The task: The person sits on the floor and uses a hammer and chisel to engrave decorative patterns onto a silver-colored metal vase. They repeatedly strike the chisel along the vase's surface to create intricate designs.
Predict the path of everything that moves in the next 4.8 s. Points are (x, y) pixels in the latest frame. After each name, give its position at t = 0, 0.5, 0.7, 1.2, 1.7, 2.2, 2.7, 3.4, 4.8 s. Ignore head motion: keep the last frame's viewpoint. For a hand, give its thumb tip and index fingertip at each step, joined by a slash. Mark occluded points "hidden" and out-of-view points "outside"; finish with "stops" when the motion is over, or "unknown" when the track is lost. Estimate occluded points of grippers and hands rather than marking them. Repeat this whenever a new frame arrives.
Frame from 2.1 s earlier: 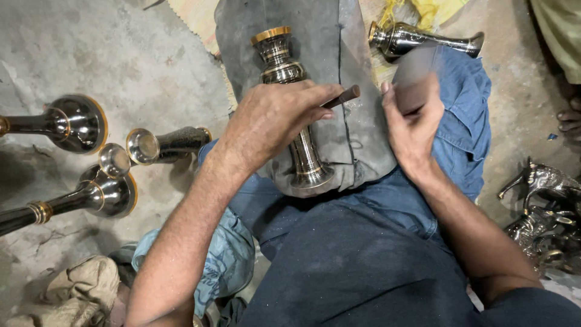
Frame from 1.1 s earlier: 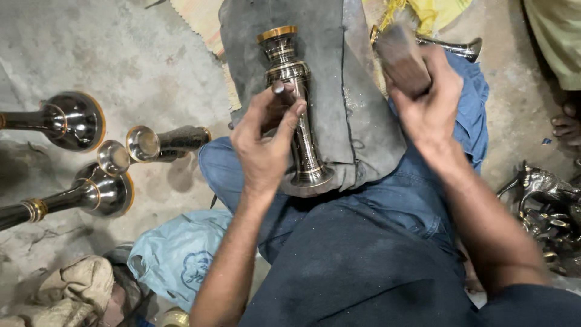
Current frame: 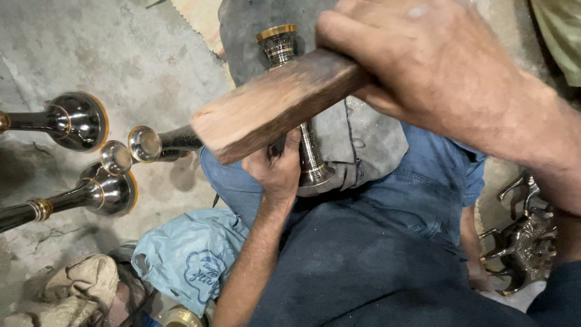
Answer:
small metal chisel: hidden hidden hidden (272, 106) (266, 109) (266, 105) (292, 89) (322, 102) (332, 129)
wooden block mallet: (295, 95) (302, 112) (295, 99) (263, 59) (256, 75) (245, 62) (324, 75) (389, 87) (420, 123)
left hand: (295, 124)/(278, 120) (301, 132)/(281, 125) (290, 130)/(270, 127) (274, 112)/(252, 98) (277, 106)/(266, 104) (285, 109)/(269, 105) (302, 107)/(292, 88) (323, 116)/(331, 86) (309, 129)/(338, 119)
right hand: (345, 74)/(342, 40) (345, 67)/(348, 48) (335, 62)/(339, 34) (270, 95)/(273, 23) (299, 38)/(292, 14) (300, 14)/(284, 5) unknown

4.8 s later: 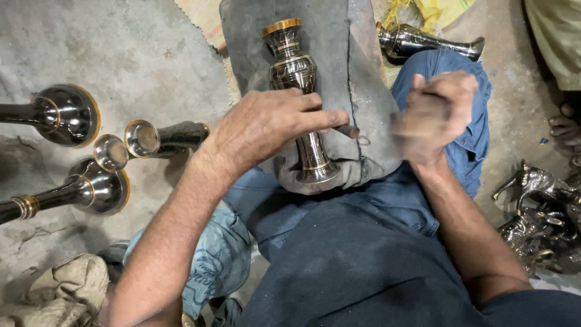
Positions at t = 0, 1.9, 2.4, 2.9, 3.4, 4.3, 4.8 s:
small metal chisel: (336, 126) (283, 83) (303, 83) (336, 91) (346, 115) (344, 125) (330, 92)
wooden block mallet: (421, 123) (311, 23) (364, 42) (401, 75) (418, 110) (393, 122) (413, 102)
left hand: (313, 126)/(343, 117) (299, 99)/(281, 86) (317, 96)/(308, 73) (335, 105)/(340, 75) (336, 125)/(351, 105) (320, 125)/(344, 113) (325, 109)/(332, 81)
right hand: (408, 80)/(425, 87) (372, 36)/(396, 8) (399, 52)/(409, 25) (398, 79)/(420, 65) (394, 75)/(411, 79) (398, 76)/(414, 84) (403, 73)/(417, 72)

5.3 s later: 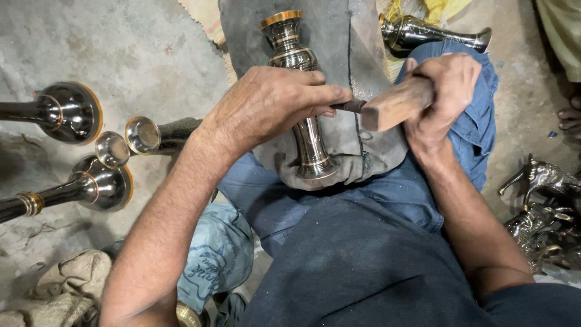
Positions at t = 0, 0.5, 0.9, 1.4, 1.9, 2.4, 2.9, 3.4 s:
small metal chisel: (343, 105) (337, 100) (318, 85) (279, 76) (293, 63) (305, 65) (336, 76) (350, 97)
wooden block mallet: (401, 103) (446, 79) (392, 68) (321, 18) (352, 14) (383, 9) (415, 48) (409, 100)
left hand: (330, 116)/(345, 95) (329, 112)/(340, 88) (314, 99)/(318, 76) (296, 85)/(276, 67) (307, 84)/(292, 60) (313, 86)/(299, 58) (332, 93)/(335, 62) (339, 108)/(356, 84)
right hand: (408, 66)/(428, 72) (404, 65)/(421, 62) (412, 67)/(425, 48) (386, 23)/outside unknown

